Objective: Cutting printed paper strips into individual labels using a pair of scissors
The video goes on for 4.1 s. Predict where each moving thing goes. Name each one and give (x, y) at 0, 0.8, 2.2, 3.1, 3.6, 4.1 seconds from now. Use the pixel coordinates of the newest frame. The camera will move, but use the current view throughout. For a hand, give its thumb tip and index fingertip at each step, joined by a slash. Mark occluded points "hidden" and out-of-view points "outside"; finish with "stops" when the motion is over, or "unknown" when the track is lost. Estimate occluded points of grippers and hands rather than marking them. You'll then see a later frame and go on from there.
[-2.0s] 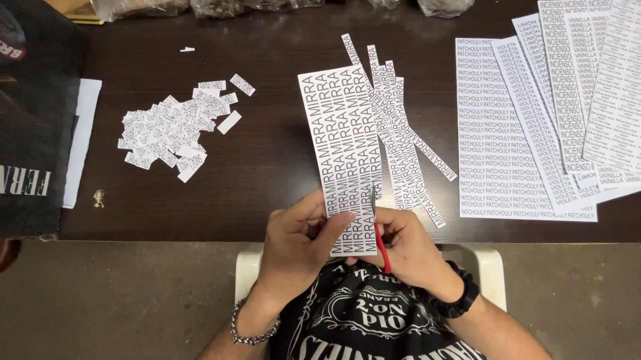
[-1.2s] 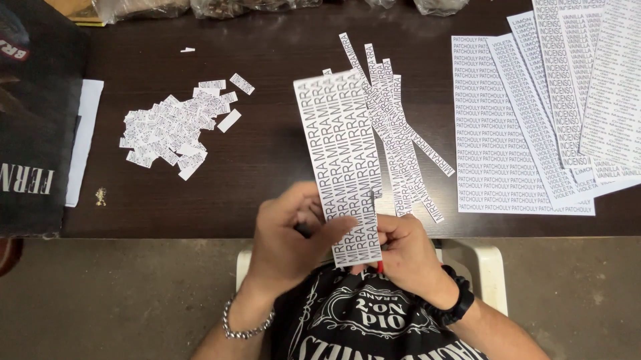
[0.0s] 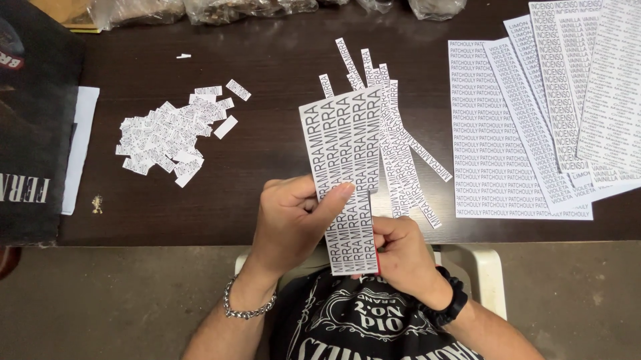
red-handled scissors: (377, 245) (377, 229) (375, 234) (375, 226) (372, 228) (389, 147)
paper sheet printed MIRRA: (347, 182) (352, 203) (350, 223) (352, 242) (348, 231) (325, 174)
left hand: (347, 187)/(299, 219) (355, 201)/(331, 231) (351, 195)/(320, 228) (344, 183)/(323, 214) (341, 183)/(322, 213) (328, 138)/(324, 161)
right hand: (342, 255)/(353, 255) (341, 246)/(350, 238) (340, 247)/(348, 240) (337, 243)/(342, 232) (335, 233)/(339, 221) (354, 155)/(354, 157)

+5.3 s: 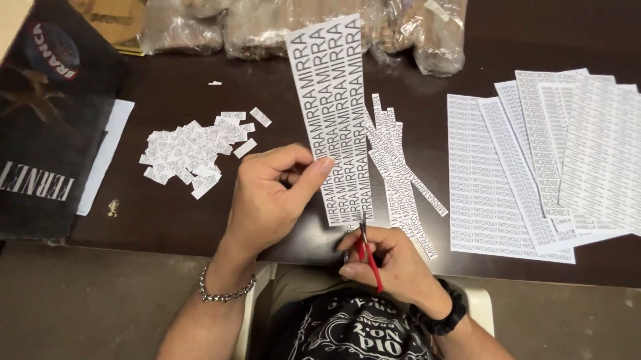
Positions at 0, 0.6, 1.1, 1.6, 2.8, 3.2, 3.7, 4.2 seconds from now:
paper sheet printed MIRRA: (335, 125) (332, 126) (334, 124) (345, 133) (353, 154) (353, 158) (354, 169) (353, 180)
left hand: (330, 162)/(316, 185) (327, 161)/(313, 186) (328, 159)/(314, 183) (336, 167)/(325, 187) (349, 190)/(339, 213) (354, 194)/(342, 219) (350, 205)/(337, 229) (347, 213)/(333, 234)
right hand: (338, 270)/(340, 254) (337, 266)/(339, 253) (336, 260)/(343, 258) (337, 255)/(344, 261) (340, 257)/(342, 258) (343, 257)/(346, 255) (339, 258)/(343, 251) (344, 255)/(348, 244)

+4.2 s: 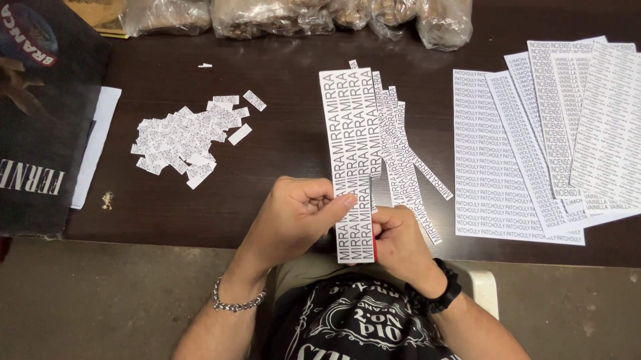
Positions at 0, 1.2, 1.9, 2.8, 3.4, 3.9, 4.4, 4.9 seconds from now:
red-handled scissors: (375, 232) (377, 221) (379, 229) (377, 231) (378, 228) (377, 209) (397, 163) (406, 181)
paper sheet printed MIRRA: (353, 166) (360, 193) (362, 211) (361, 218) (360, 234) (359, 232) (340, 169) (328, 139)
left hand: (347, 200)/(333, 222) (354, 194)/(339, 219) (354, 181)/(349, 200) (360, 197)/(350, 211) (350, 182)/(348, 197) (359, 187)/(353, 205) (337, 137)/(336, 148) (335, 168)/(335, 173)
right hand: (346, 242)/(350, 231) (342, 242)/(347, 222) (345, 240)/(351, 232) (349, 236)/(354, 227) (344, 236)/(349, 227) (341, 224)/(347, 213) (358, 178)/(367, 162) (367, 193)/(373, 180)

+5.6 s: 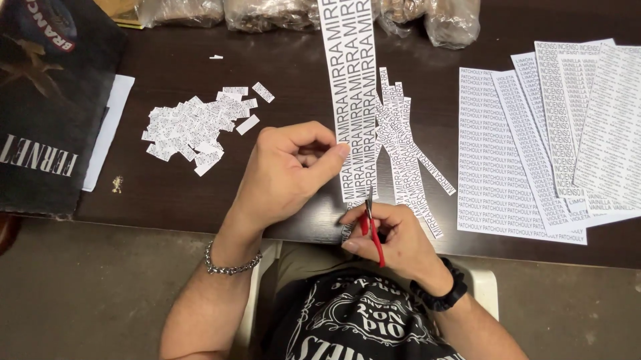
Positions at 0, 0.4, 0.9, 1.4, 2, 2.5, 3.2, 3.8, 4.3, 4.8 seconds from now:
red-handled scissors: (370, 222) (367, 222) (369, 219) (369, 217) (374, 212) (378, 211) (382, 217) (381, 210) (380, 221) (380, 216)
paper sheet printed MIRRA: (353, 103) (352, 101) (351, 103) (354, 105) (357, 112) (364, 117) (369, 137) (371, 146) (369, 150) (370, 165)
left hand: (339, 149)/(337, 160) (340, 146)/(338, 157) (341, 144)/(339, 155) (344, 142)/(342, 151) (353, 151)/(350, 164) (357, 161)/(355, 173) (362, 175)/(358, 187) (364, 187)/(360, 198) (365, 163)/(359, 179) (363, 177)/(356, 195)
right hand: (344, 248)/(344, 225) (344, 245)/(341, 224) (345, 243)/(345, 225) (339, 234)/(344, 234) (344, 229)/(345, 224) (344, 222)/(349, 226) (345, 219)/(350, 222) (346, 229)/(354, 226) (346, 230)/(355, 234) (341, 221)/(349, 218)

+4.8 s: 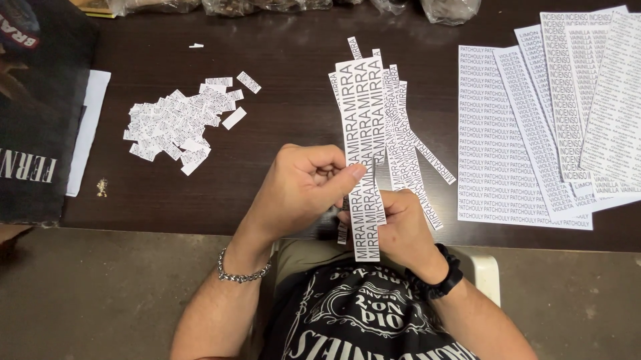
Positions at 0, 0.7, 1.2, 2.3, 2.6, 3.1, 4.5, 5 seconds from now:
red-handled scissors: (376, 212) (373, 214) (375, 210) (374, 212) (372, 210) (373, 217) (415, 238) (362, 255)
paper sheet printed MIRRA: (363, 160) (359, 174) (361, 194) (362, 216) (358, 216) (359, 221) (367, 242) (320, 122)
left hand: (355, 174)/(349, 192) (349, 173)/(339, 185) (348, 170)/(344, 186) (353, 163)/(346, 179) (349, 165)/(345, 182) (352, 177)/(344, 194) (349, 266)/(328, 277) (326, 172)/(320, 187)
right hand: (335, 219)/(343, 215) (333, 220)/(348, 226) (336, 223)/(354, 227) (343, 227)/(347, 214) (340, 223)/(344, 214) (338, 217)/(343, 213) (366, 242)/(380, 228) (337, 285)/(337, 259)

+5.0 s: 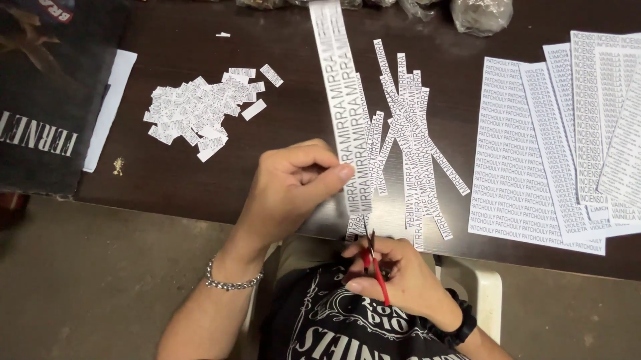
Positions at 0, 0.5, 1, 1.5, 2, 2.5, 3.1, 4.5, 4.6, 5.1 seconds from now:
paper sheet printed MIRRA: (348, 120) (362, 150) (363, 156) (368, 163) (372, 167) (377, 180) (378, 165) (378, 187) (375, 183) (380, 188)
left hand: (349, 170)/(341, 186) (363, 186)/(360, 198) (366, 189)/(361, 203) (370, 192)/(364, 208) (372, 201)/(366, 220) (371, 207)/(367, 226) (373, 208)/(363, 230) (378, 230)/(364, 240) (374, 215)/(360, 227) (374, 209)/(354, 232)
right hand: (345, 285)/(346, 260) (346, 278)/(346, 258) (347, 274)/(349, 260) (347, 270)/(353, 271) (347, 270)/(353, 268) (351, 266)/(355, 268) (349, 262)/(354, 266) (346, 261)/(373, 275) (344, 264)/(379, 276) (345, 263)/(362, 273)

